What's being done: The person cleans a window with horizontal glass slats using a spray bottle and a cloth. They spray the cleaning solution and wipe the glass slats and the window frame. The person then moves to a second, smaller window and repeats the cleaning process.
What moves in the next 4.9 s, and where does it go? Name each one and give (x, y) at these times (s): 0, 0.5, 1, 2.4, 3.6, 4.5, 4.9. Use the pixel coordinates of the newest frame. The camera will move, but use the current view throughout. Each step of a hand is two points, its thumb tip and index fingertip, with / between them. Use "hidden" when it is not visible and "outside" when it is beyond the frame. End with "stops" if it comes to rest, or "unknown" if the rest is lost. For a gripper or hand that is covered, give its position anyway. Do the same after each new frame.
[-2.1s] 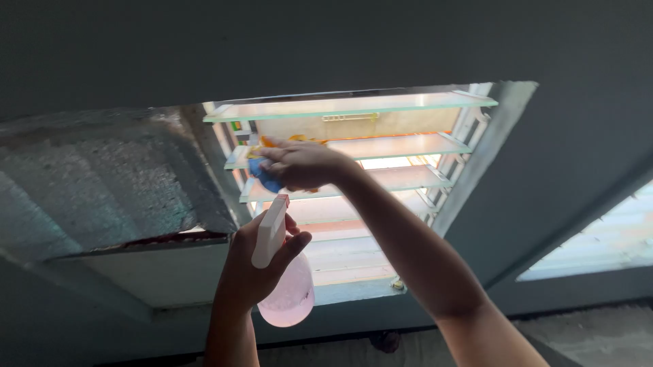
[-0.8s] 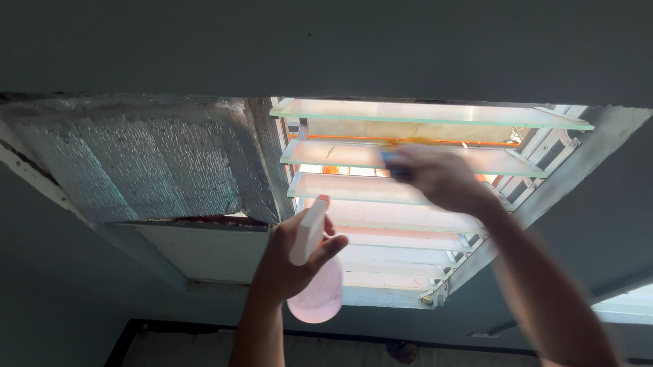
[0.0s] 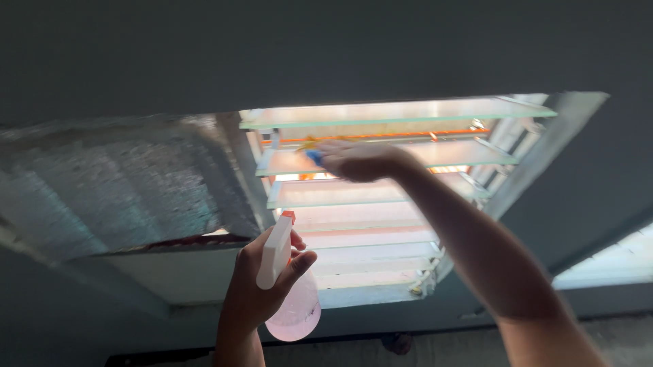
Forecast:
pale pink spray bottle with white trigger head: (288, 280) (341, 258) (332, 258) (263, 306) (256, 328) (314, 317) (349, 304)
yellow and blue cleaning cloth: (322, 152) (470, 156) (477, 174) (383, 148) (280, 196) (294, 189) (416, 185)
left hand: (314, 254)/(300, 225) (376, 241)/(361, 227) (367, 240)/(349, 228) (290, 270)/(269, 273) (281, 295)/(261, 295) (336, 279)/(316, 281) (368, 266)/(348, 271)
right hand: (318, 156)/(317, 150) (464, 192)/(459, 159) (513, 170)/(502, 145) (370, 146)/(374, 129) (275, 203)/(280, 200) (284, 199)/(280, 185) (412, 204)/(406, 182)

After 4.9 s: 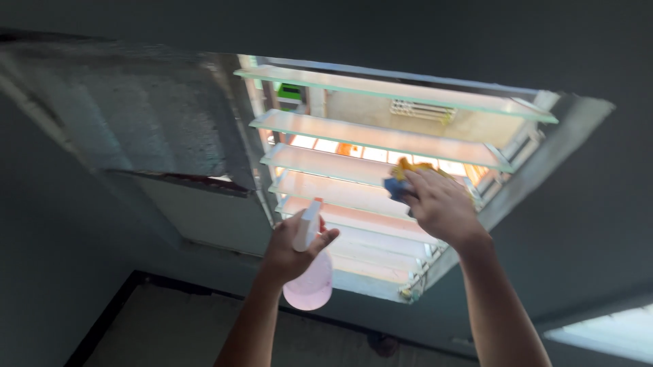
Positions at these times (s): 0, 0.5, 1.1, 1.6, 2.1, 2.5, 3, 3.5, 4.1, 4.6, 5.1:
pale pink spray bottle with white trigger head: (308, 257) (292, 262) (325, 264) (275, 268) (283, 265) (295, 271) (346, 260) (350, 258) (335, 252) (364, 265) (376, 272)
yellow and blue cleaning cloth: (416, 179) (323, 160) (449, 173) (392, 195) (363, 182) (389, 182) (400, 194) (423, 205) (401, 189) (408, 196) (482, 214)
left hand: (337, 231)/(320, 230) (320, 232)/(300, 235) (356, 239)/(336, 241) (301, 242)/(286, 245) (309, 241)/(294, 242) (321, 246)/(305, 246) (375, 243)/(359, 237) (382, 247)/(364, 239) (364, 238)/(349, 231) (396, 250)/(376, 247) (408, 259)/(386, 255)
right hand: (406, 196)/(409, 174) (313, 169)/(320, 155) (446, 184)/(449, 166) (369, 202)/(375, 185) (352, 184)/(354, 170) (372, 181)/(380, 179) (384, 202)/(387, 186) (403, 208)/(411, 196) (391, 188)/(385, 184) (385, 208)/(393, 188) (475, 219)/(467, 210)

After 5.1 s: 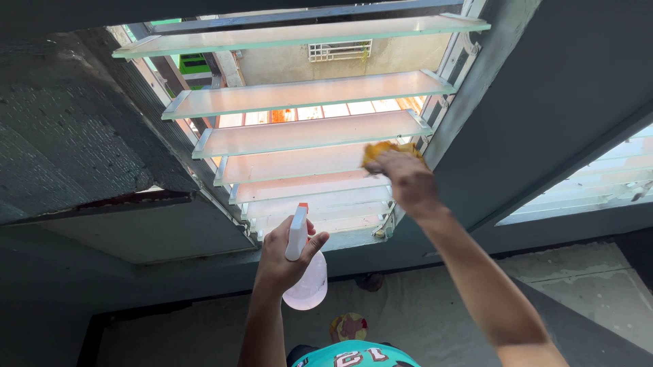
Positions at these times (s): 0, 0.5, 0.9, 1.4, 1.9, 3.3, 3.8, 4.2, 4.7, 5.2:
pale pink spray bottle with white trigger head: (302, 260) (293, 268) (252, 260) (203, 254) (185, 258) (256, 245) (220, 258) (201, 259) (168, 274) (176, 276)
yellow and blue cleaning cloth: (389, 158) (376, 137) (362, 194) (260, 174) (336, 163) (349, 213) (332, 187) (299, 189) (261, 185) (331, 190)
left hand: (327, 235)/(309, 237) (319, 241)/(301, 242) (276, 233)/(261, 236) (227, 228)/(215, 232) (208, 232)/(197, 235) (286, 227)/(272, 226) (250, 240)/(236, 239) (230, 238)/(218, 237) (195, 249)/(184, 248) (202, 250)/(191, 252)
right hand: (385, 166)/(374, 159) (363, 146)/(362, 133) (364, 200)/(364, 186) (242, 176)/(233, 174) (318, 155)/(313, 153) (357, 200)/(351, 193) (351, 178)/(341, 171) (321, 176)/(301, 165) (278, 170)/(261, 160) (348, 179)/(327, 163)

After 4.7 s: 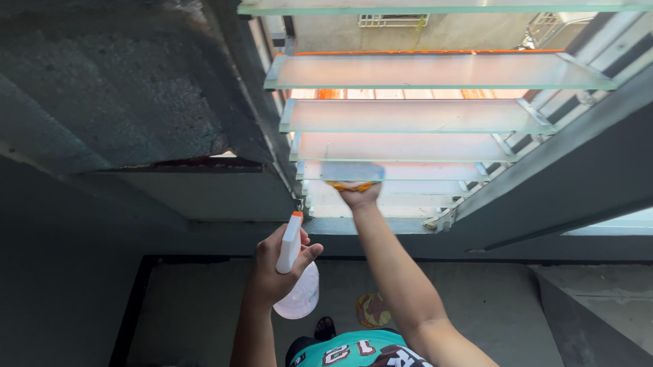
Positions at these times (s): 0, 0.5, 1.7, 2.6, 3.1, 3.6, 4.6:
pale pink spray bottle with white trigger head: (293, 269) (302, 273) (274, 285) (287, 295) (348, 296) (338, 293) (369, 287)
yellow and blue cleaning cloth: (353, 175) (432, 192) (339, 202) (317, 200) (406, 215) (361, 217) (422, 222)
left hand: (323, 247)/(306, 243) (333, 250)/(314, 249) (300, 261)/(283, 262) (312, 271)/(295, 271) (379, 280)/(359, 274) (365, 275)/(347, 271) (396, 273)/(380, 268)
right hand: (374, 163)/(357, 149) (456, 183)/(432, 162) (325, 198)/(326, 198) (310, 196)/(312, 190) (390, 212)/(398, 193) (362, 225)/(361, 204) (443, 210)/(432, 192)

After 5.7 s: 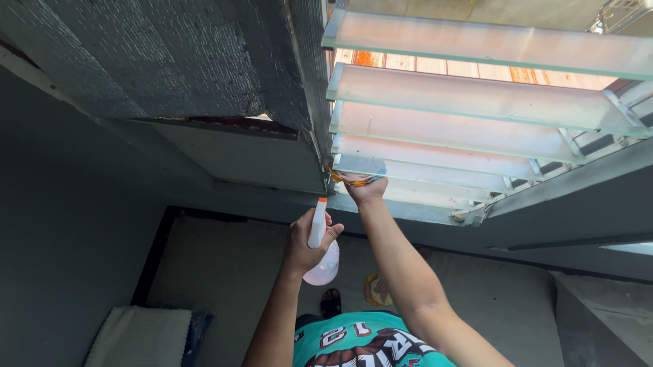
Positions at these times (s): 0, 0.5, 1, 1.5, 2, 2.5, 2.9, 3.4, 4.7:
pale pink spray bottle with white trigger head: (319, 246) (322, 235) (296, 239) (310, 239) (328, 242) (341, 239) (354, 232) (348, 228) (278, 226)
yellow and blue cleaning cloth: (357, 170) (410, 210) (358, 184) (428, 185) (374, 187) (398, 188) (436, 193) (379, 185) (305, 110)
left hand: (342, 227)/(327, 226) (346, 217)/(331, 215) (319, 221)/(305, 219) (330, 223)/(319, 221) (350, 230)/(337, 227) (362, 228)/(350, 223) (373, 221)/(362, 218) (365, 223)/(358, 217) (292, 219)/(290, 211)
right hand: (377, 159)/(361, 145) (436, 198)/(421, 185) (337, 178)/(342, 182) (405, 168)/(407, 161) (360, 179)/(362, 170) (379, 167)/(383, 161) (415, 174)/(422, 167) (365, 178)/(371, 174) (294, 121)/(305, 113)

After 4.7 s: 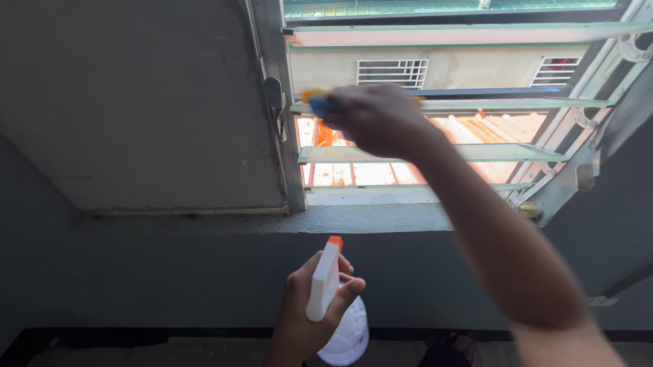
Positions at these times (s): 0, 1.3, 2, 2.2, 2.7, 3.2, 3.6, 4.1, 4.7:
pale pink spray bottle with white trigger head: (336, 307) (363, 340) (313, 347) (317, 342) (335, 346) (338, 361) (343, 354) (352, 352) (350, 354)
yellow and blue cleaning cloth: (345, 102) (528, 132) (453, 115) (477, 106) (469, 109) (547, 89) (377, 110) (451, 160) (467, 148)
left hand: (365, 279)/(347, 275) (399, 317)/(373, 301) (338, 313)/(320, 307) (345, 311)/(324, 306) (360, 311)/(339, 289) (365, 325)/(345, 314) (368, 318)/(346, 314) (382, 321)/(360, 306) (381, 326)/(359, 314)
right hand: (329, 121)/(343, 112) (570, 126)/(553, 101) (500, 97)/(470, 74) (513, 86)/(484, 58) (523, 77)/(490, 61) (528, 94)/(567, 67) (367, 136)/(363, 97) (433, 166)/(426, 162) (451, 159)/(447, 159)

